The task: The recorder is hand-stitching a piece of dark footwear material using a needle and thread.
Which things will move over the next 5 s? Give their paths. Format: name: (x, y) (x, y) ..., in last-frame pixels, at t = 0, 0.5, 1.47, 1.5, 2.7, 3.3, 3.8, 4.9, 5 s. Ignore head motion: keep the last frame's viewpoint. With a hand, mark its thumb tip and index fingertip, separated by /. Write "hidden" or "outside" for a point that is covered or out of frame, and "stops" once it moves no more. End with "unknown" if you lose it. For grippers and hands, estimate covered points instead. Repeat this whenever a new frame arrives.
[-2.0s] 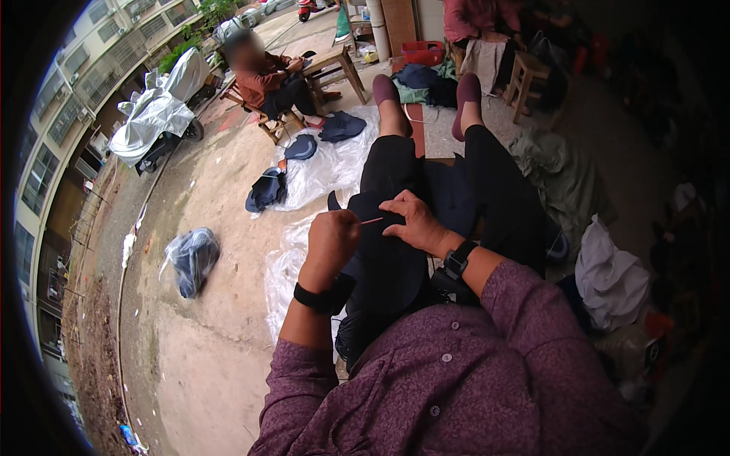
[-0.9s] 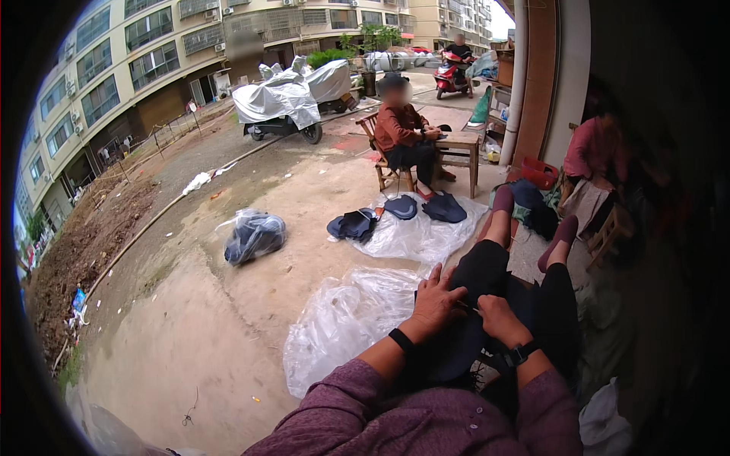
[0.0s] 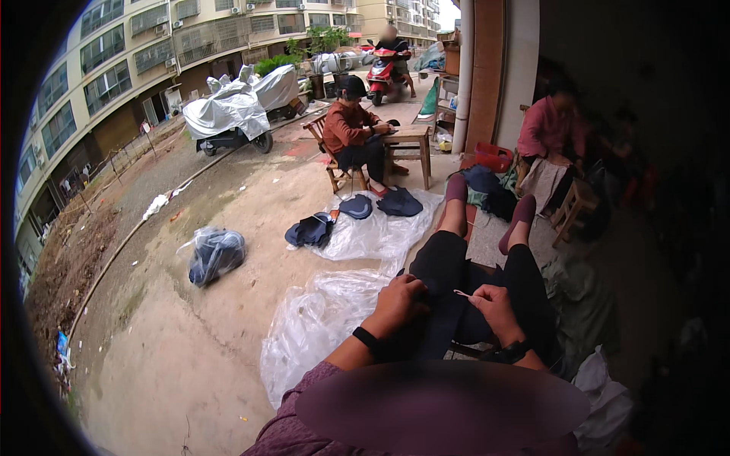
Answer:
navy fabric shoe upper: (431, 321) (422, 325) (416, 328) (417, 327) (423, 327) (424, 325) (420, 328) stops
pink lacing needle: (463, 294) (456, 283) (566, 284) (573, 285) (642, 313) (652, 321) (519, 290) (443, 301) (444, 302)
left hand: (424, 308)/(423, 290) (422, 310)/(422, 288) (390, 297)/(395, 297) (390, 297)/(395, 297) (394, 298)/(400, 298) (395, 298)/(400, 299) (394, 300)/(398, 301) stops
right hand: (471, 298)/(476, 305) (452, 280)/(450, 289) (561, 288)/(558, 299) (567, 289)/(565, 300) (642, 310)/(635, 317) (653, 318)/(646, 325) (521, 304)/(522, 308) (447, 312)/(449, 310) (447, 312)/(450, 312)

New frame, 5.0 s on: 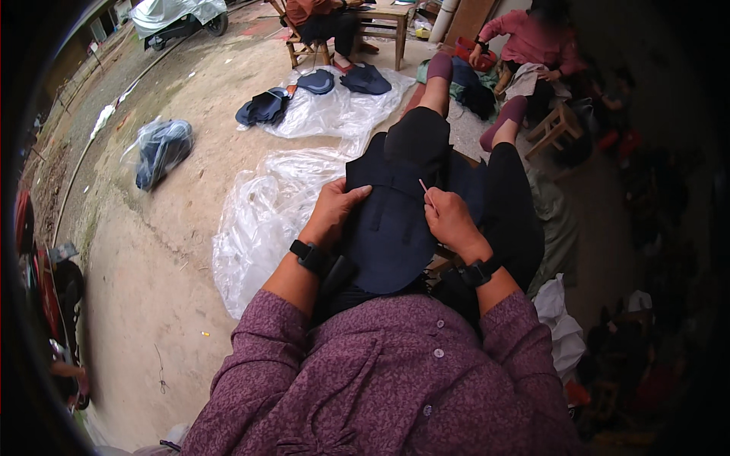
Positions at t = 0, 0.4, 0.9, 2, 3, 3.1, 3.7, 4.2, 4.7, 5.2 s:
pink lacing needle: (425, 190) (432, 196) (406, 191) (381, 195) (333, 170) (337, 170) (340, 148) (188, 158) (175, 149) (399, 217)
black lace cord: hidden hidden hidden hidden (351, 177) (352, 178) (312, 179) (285, 181) (280, 190) (400, 206)
left hand: (369, 188)/(372, 183) (371, 189)/(374, 184) (371, 188)/(373, 183) (361, 184)/(358, 190) (311, 161)/(319, 168) (314, 157)/(324, 162) (337, 155)/(339, 156) (194, 157)/(196, 157) (185, 156)/(189, 150) (384, 218)/(387, 215)
right hand: (428, 204)/(432, 204) (431, 207)/(435, 206) (419, 204)/(428, 208) (400, 201)/(406, 204) (386, 221)/(402, 191) (386, 221)/(401, 191) (386, 219)/(403, 191) (387, 219)/(408, 184) (405, 207)/(435, 183) (432, 217)/(429, 214)

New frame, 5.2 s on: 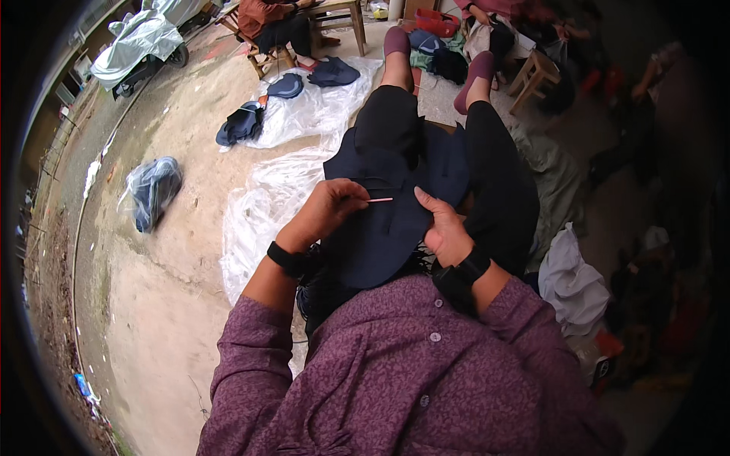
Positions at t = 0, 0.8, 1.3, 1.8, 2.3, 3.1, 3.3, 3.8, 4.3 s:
pink lacing needle: (378, 201) (373, 199) (387, 203) (383, 198) (374, 201) (404, 196) (409, 200) (402, 201) (398, 198)
right hand: (413, 193)/(410, 191) (400, 192)/(399, 182) (395, 192)/(395, 179) (408, 181)/(421, 170) (380, 196)/(390, 202) (401, 195)/(398, 193) (404, 198)/(403, 191) (409, 200)/(404, 196) (401, 182)/(395, 191)

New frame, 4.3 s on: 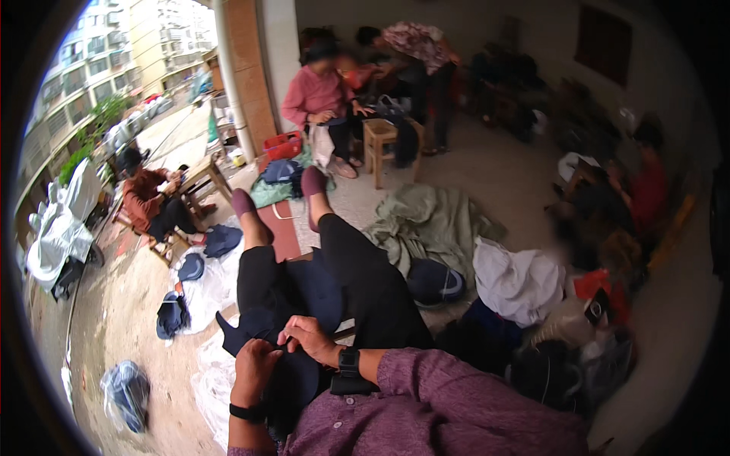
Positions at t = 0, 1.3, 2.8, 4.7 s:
navy fabric shoe upper: (283, 363) (269, 346) (257, 349) (236, 342)
pink lacing needle: (287, 339) (372, 234) (236, 346) hidden
black lace cord: hidden (324, 309) hidden (255, 353)
black phone with white emblem: (597, 307) (597, 307) (597, 307) (536, 319)
left hand: (275, 356)/(267, 353) (266, 351)/(257, 350) (238, 338)/(241, 341) (209, 321)/(211, 315)
right hand: (281, 327)/(283, 335) (371, 243)/(365, 253) (252, 354)/(261, 358) (532, 338)/(533, 335)

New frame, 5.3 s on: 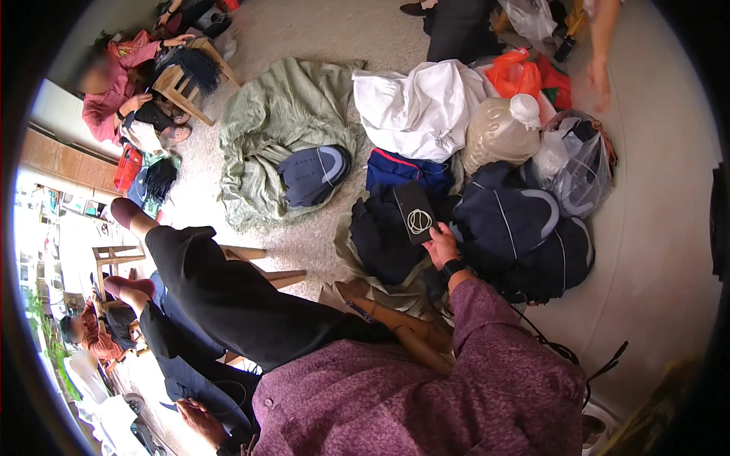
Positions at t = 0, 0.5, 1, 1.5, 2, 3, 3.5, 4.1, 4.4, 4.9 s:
black lace cord: (228, 384) (230, 385) (230, 389) (232, 385) (234, 378) (197, 393) (194, 389) (205, 400) (205, 397) hidden
black phone with white emblem: (416, 212) (420, 198) (412, 172) (406, 179) stops
left hand: (194, 407)/(182, 397) (194, 407)/(179, 397) (192, 404)/(182, 399) (191, 406)/(179, 400) (197, 400)/(191, 393) (194, 395)/(190, 386) (195, 397)/(200, 398) stops
right hand: (430, 227)/(429, 221) (437, 211)/(435, 205) (446, 170)/(449, 168) (386, 211)/(390, 210) (275, 253)/(276, 251) (207, 400)/(209, 394) (184, 385)/(187, 381) (210, 401)/(212, 397) (215, 395)/(217, 392) (275, 32)/(286, 11)

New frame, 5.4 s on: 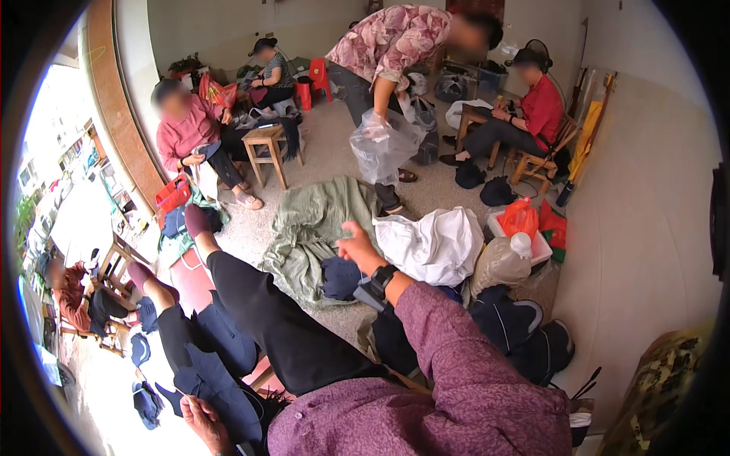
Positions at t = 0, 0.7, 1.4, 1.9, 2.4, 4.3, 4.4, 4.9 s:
navy fabric shoe upper: (219, 397) (219, 400) (217, 406) (208, 412) (208, 412) (208, 412) (208, 412) (228, 402)
pink lacing needle: (186, 396) (181, 398) (174, 401) (168, 404) (153, 432) (162, 381) (157, 350) (223, 403)
black lace cord: hidden hidden hidden (193, 400) (202, 446) (185, 404) (182, 406) (208, 394)
left hand: (188, 398)/(194, 401) (182, 401)/(186, 399) (183, 404)/(185, 404) (178, 410)/(182, 409) (167, 434)/(171, 432) (188, 406)/(188, 405) (186, 416)/(185, 417) (228, 420)/(215, 418)
right hand: (339, 242)/(342, 226) (344, 286)/(347, 274) (228, 364)/(217, 355) (215, 389)/(213, 386) (222, 376)/(211, 365) (170, 390)/(172, 396) (168, 369)/(175, 377) (226, 396)/(229, 392)

